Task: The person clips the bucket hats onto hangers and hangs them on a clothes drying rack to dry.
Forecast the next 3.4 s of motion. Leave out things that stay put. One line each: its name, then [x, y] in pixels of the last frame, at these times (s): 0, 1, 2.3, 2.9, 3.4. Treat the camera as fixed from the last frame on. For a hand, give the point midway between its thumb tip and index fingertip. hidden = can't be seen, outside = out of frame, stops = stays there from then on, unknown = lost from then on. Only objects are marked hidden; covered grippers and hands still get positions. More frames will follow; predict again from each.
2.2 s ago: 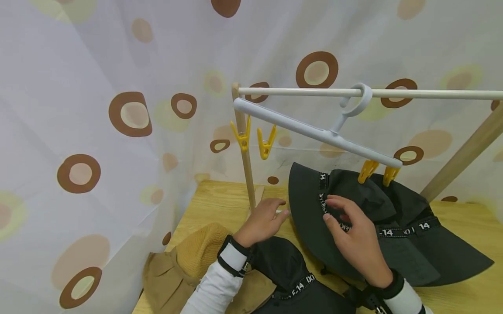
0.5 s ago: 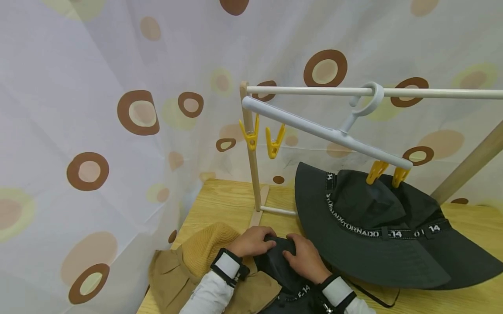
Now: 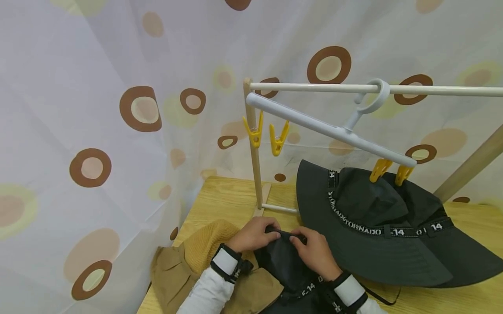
black bucket hat with lettered band: [291, 274] [312, 263] [295, 251] [282, 252] [277, 250]
pale blue plastic clip hanger: [342, 133] [342, 133] [342, 133] [342, 133] [356, 137]
yellow clothes peg: [277, 141] [277, 141] [277, 141] [277, 141] [288, 156]
left hand: [285, 231] [309, 212] [289, 197] [276, 203] [283, 203]
right hand: [293, 233] [324, 216] [303, 162] [281, 145] [289, 159]

